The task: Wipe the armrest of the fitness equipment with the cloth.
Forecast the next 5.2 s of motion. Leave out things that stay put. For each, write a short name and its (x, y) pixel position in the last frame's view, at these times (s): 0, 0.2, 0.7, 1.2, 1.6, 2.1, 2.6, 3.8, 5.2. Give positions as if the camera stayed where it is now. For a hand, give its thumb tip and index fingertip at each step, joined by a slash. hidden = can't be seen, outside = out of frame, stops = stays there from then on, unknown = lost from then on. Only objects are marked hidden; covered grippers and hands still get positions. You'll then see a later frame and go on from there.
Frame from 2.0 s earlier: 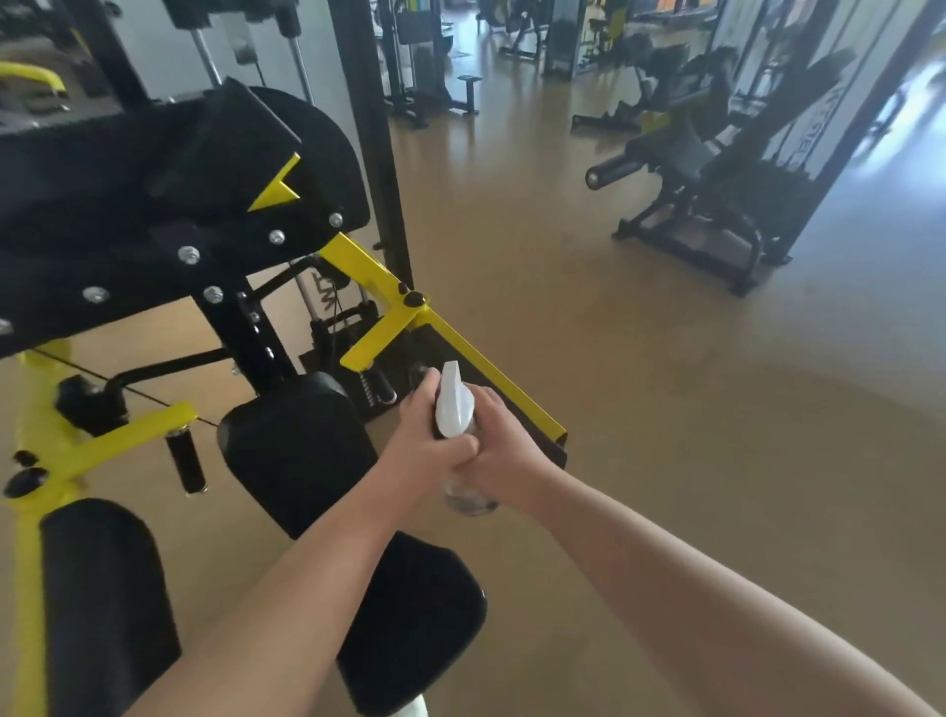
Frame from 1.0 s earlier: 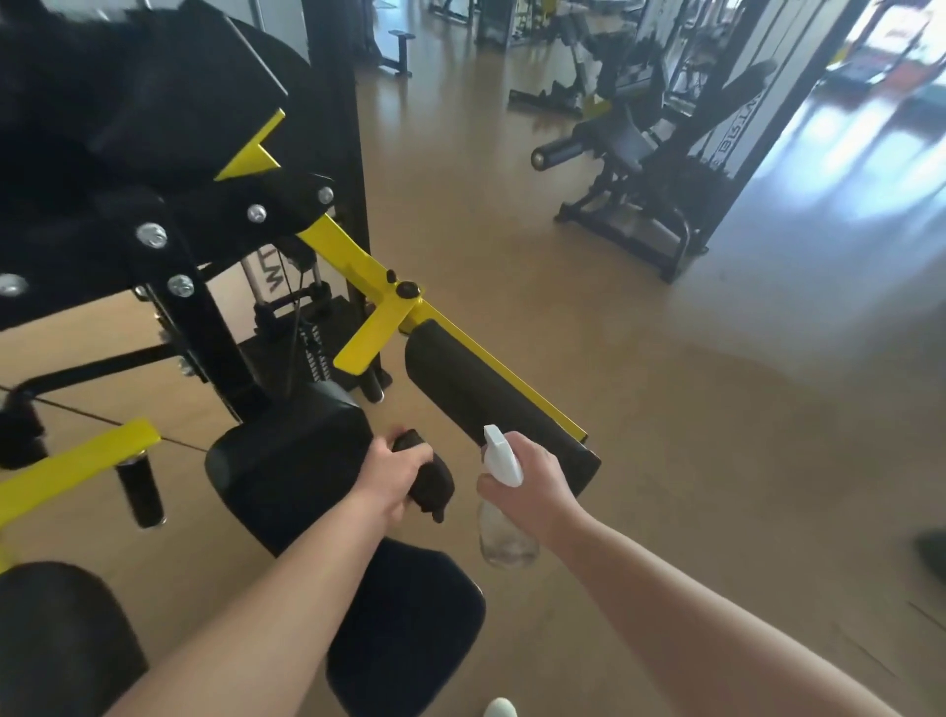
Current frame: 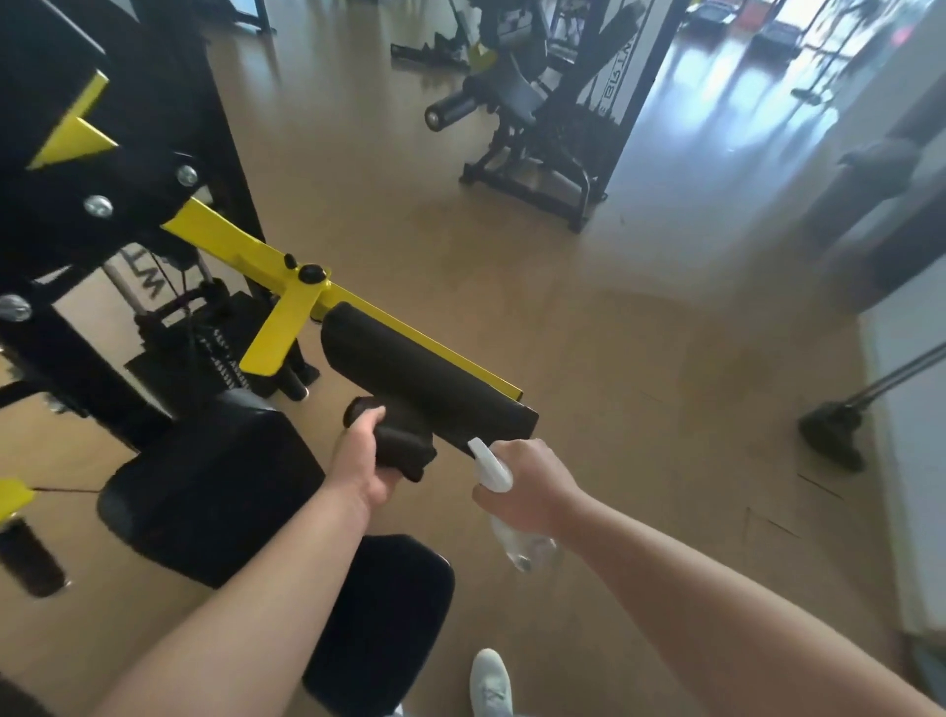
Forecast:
clear spray bottle with white trigger: (514, 512) (517, 498) (526, 414) (503, 407) (545, 400) (583, 422) (565, 398) (408, 342) (532, 433)
dark and maroon cloth: (395, 436) (397, 421) (453, 373) (384, 321) (468, 376) (501, 394) (469, 376) (327, 334) (441, 410)
left hand: (386, 406)/(391, 414) (394, 395)/(389, 391) (460, 418)/(482, 397) (409, 329)/(401, 317) (492, 414)/(503, 389) (544, 426)/(546, 413) (524, 397)/(516, 394) (321, 330)/(340, 321) (460, 404)/(421, 406)
right hand: (479, 487)/(496, 483) (485, 471)/(496, 464) (511, 379)/(524, 382) (480, 371)/(484, 367) (525, 365)/(529, 362) (564, 388)/(562, 386) (541, 368)/(537, 365) (373, 319)/(374, 313) (503, 413)/(495, 407)

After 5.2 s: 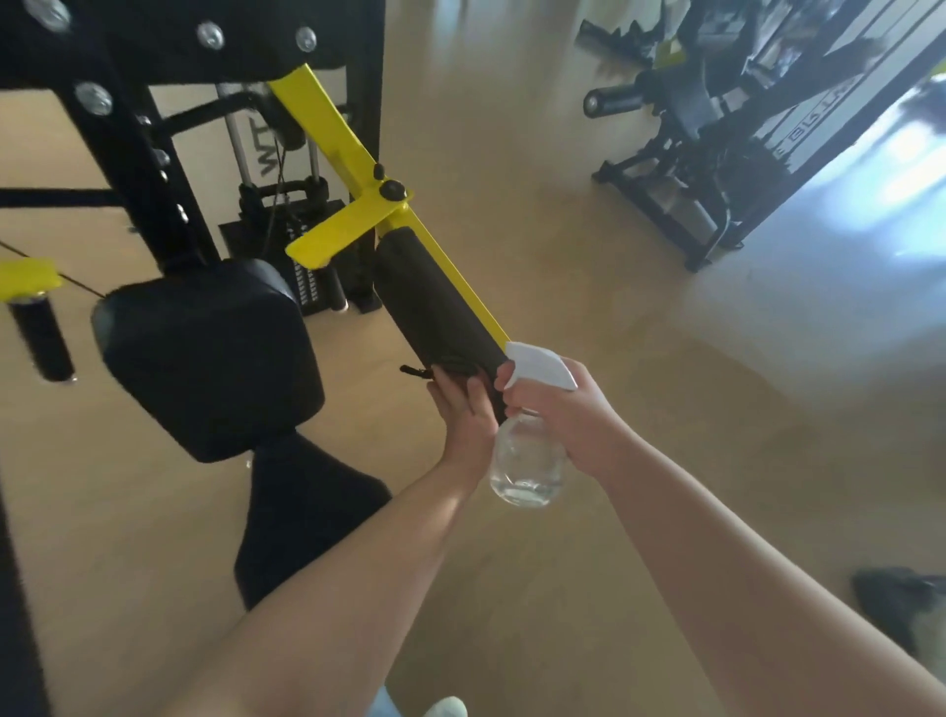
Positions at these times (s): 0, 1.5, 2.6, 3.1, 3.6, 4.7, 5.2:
clear spray bottle with white trigger: (529, 433) (464, 331) (479, 367) (477, 369) (604, 493) (615, 501) (585, 455)
dark and maroon cloth: (455, 373) (359, 264) (404, 334) (404, 341) (479, 439) (508, 443) (493, 451)
left hand: (475, 375)/(438, 361) (370, 238)/(383, 266) (392, 298)/(423, 301) (386, 294)/(420, 319) (471, 385)/(491, 384) (502, 403)/(516, 445) (475, 416)/(506, 411)
right hand: (507, 397)/(502, 388) (447, 298)/(441, 283) (463, 331)/(454, 320) (451, 330)/(448, 318) (581, 448)/(576, 433) (592, 459)/(597, 447) (569, 414)/(564, 405)

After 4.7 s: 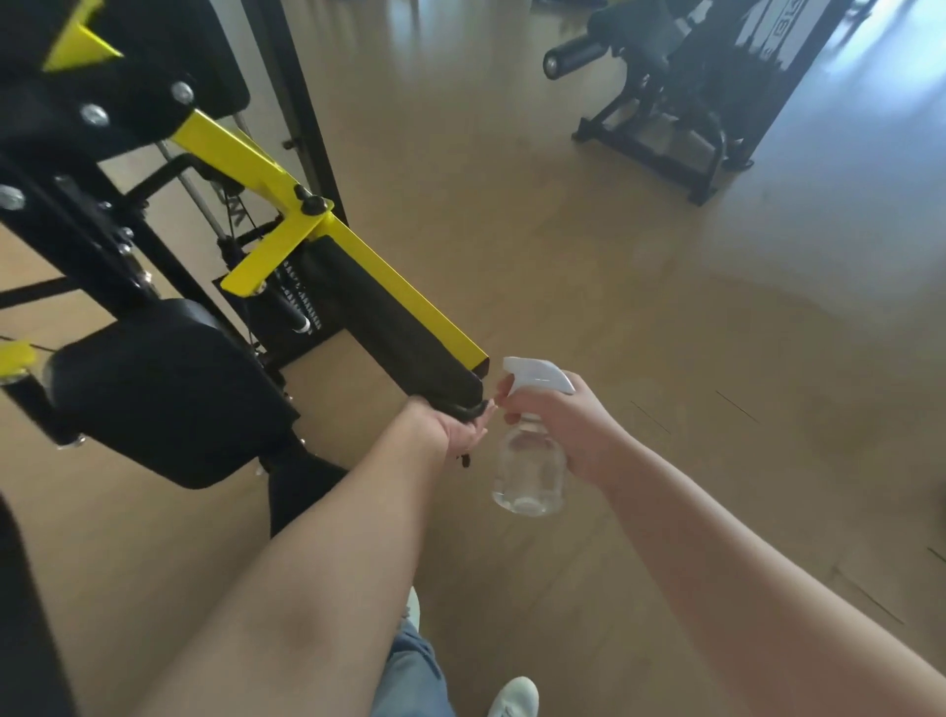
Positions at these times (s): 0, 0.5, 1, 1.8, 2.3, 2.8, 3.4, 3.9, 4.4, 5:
clear spray bottle with white trigger: (531, 444) (504, 407) (481, 412) (409, 323) (357, 290) (337, 308) (312, 352) (308, 347) (330, 289) (323, 292)
dark and maroon cloth: (461, 414) (452, 425) (390, 373) (348, 299) (308, 285) (316, 320) (298, 375) (302, 378) (292, 310) (269, 309)
left hand: (443, 377)/(473, 415) (428, 395)/(459, 385) (391, 358)/(393, 364) (372, 284)/(324, 288) (299, 277)/(319, 292) (283, 296)/(329, 299) (282, 343)/(324, 337) (281, 355)/(316, 354) (275, 302)/(242, 301) (292, 286)/(273, 296)
right hand: (505, 408)/(500, 395) (482, 370)/(479, 363) (456, 376)/(453, 367) (381, 288)/(380, 288) (327, 256)/(326, 250) (298, 277)/(304, 274) (274, 326)/(283, 316) (272, 325)/(279, 314) (297, 252)/(307, 251) (299, 270)/(303, 258)

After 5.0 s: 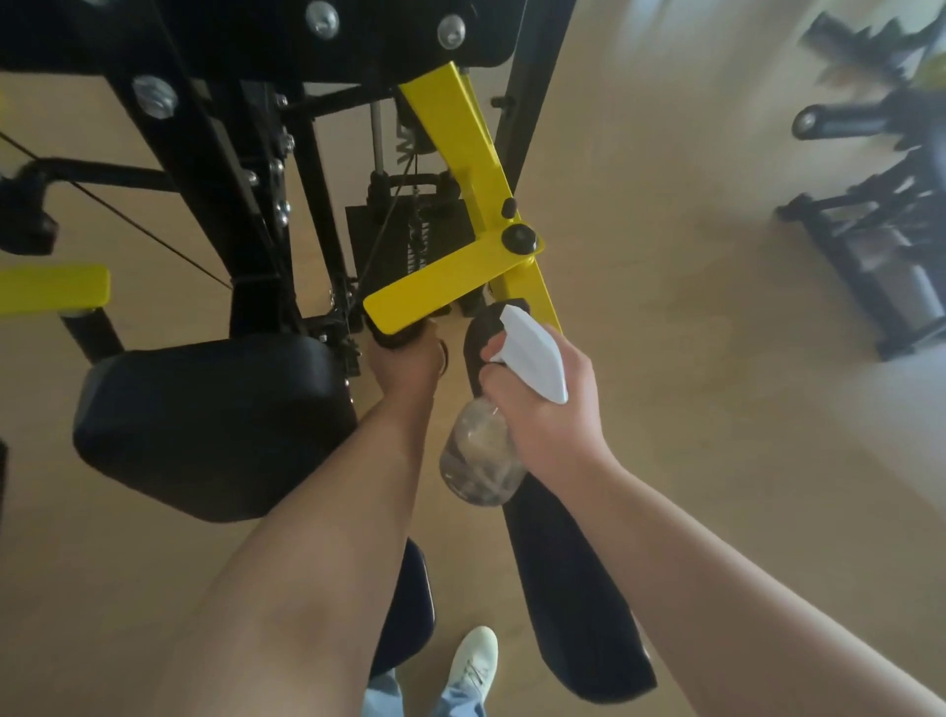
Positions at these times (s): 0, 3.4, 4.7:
clear spray bottle with white trigger: (495, 421) (499, 426) outside
dark and maroon cloth: (399, 334) (410, 413) (125, 645)
left hand: (438, 319)/(411, 320) (445, 414)/(452, 411) (30, 637)/(107, 588)
right hand: (478, 370)/(492, 357) (483, 373)/(499, 361) (286, 681)/(317, 644)

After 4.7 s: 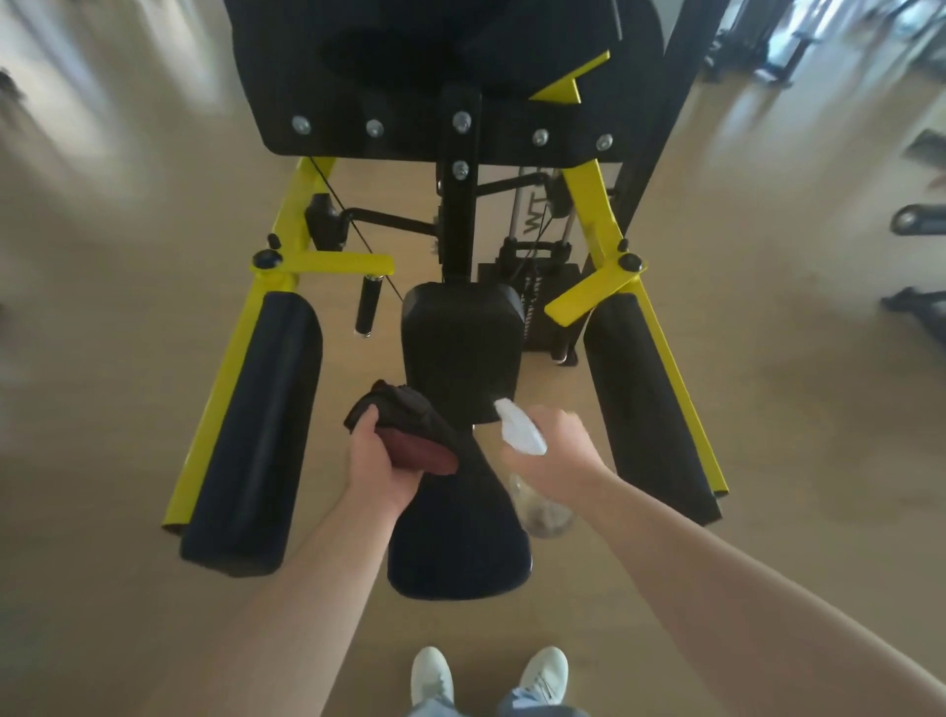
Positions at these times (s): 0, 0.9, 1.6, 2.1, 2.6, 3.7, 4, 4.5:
clear spray bottle with white trigger: (537, 478) (557, 461) (537, 457) (542, 467) (529, 456) (503, 431) (522, 431) (509, 423)
dark and maroon cloth: (406, 429) (454, 364) (472, 355) (462, 387) (454, 354) (440, 376) (458, 382) (446, 394)
left hand: (375, 405)/(400, 399) (510, 393)/(495, 336) (510, 364)/(515, 310) (481, 424)/(502, 373) (487, 362)/(469, 313) (487, 380)/(476, 343) (514, 397)/(491, 341) (501, 414)/(481, 358)
right hand: (501, 443)/(515, 432) (545, 412)/(551, 412) (528, 412)/(535, 409) (531, 418)/(545, 410) (513, 413)/(529, 402) (493, 406)/(496, 400) (512, 402)/(514, 396) (494, 395)/(501, 390)

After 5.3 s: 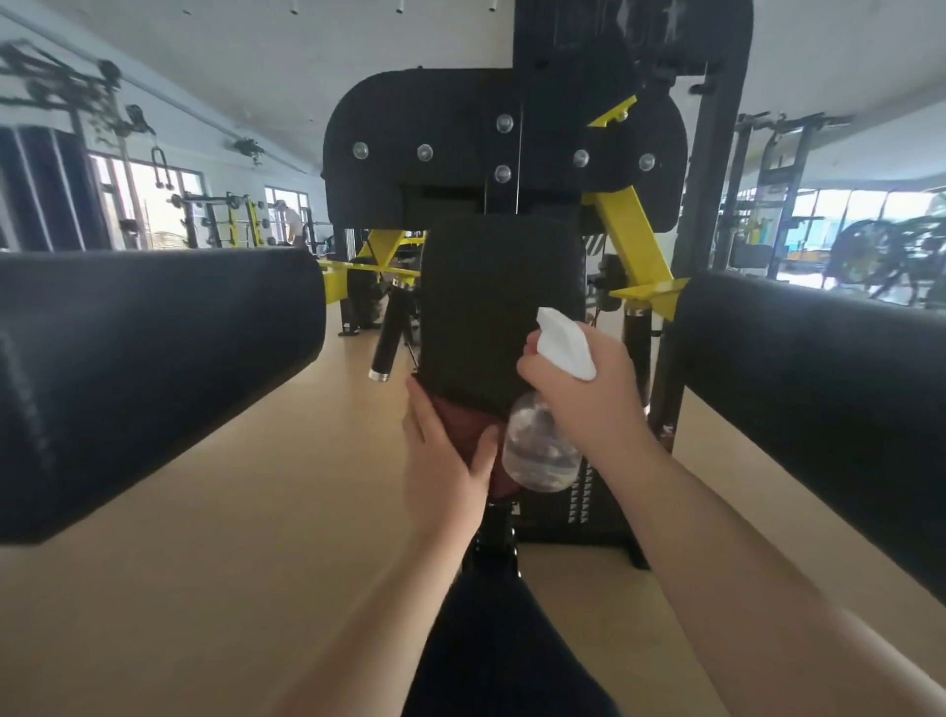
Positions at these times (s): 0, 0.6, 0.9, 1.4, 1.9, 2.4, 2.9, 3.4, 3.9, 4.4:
clear spray bottle with white trigger: (547, 414) (566, 428) (603, 399) (623, 377) (617, 454) (639, 473) (589, 495) (589, 453) (598, 468) (562, 523)
dark and maroon cloth: (470, 441) (460, 275) (506, 242) (520, 285) (486, 415) (535, 407) (450, 390) (487, 376) (494, 380) (475, 473)
left hand: (493, 422)/(416, 370) (440, 234)/(407, 219) (586, 230)/(564, 230) (608, 329)/(596, 270) (482, 476)/(549, 405) (550, 469)/(597, 396) (488, 395)/(483, 330) (544, 409)/(544, 338) (565, 406)/(551, 329) (509, 473)/(488, 430)
right hand: (525, 357)/(532, 356) (545, 370)/(548, 361) (579, 337)/(587, 323) (614, 316)/(618, 317) (590, 394)/(591, 385) (612, 407)/(617, 392) (558, 434)/(559, 425) (580, 395)/(583, 380) (583, 411)/(584, 400) (540, 482)/(566, 468)

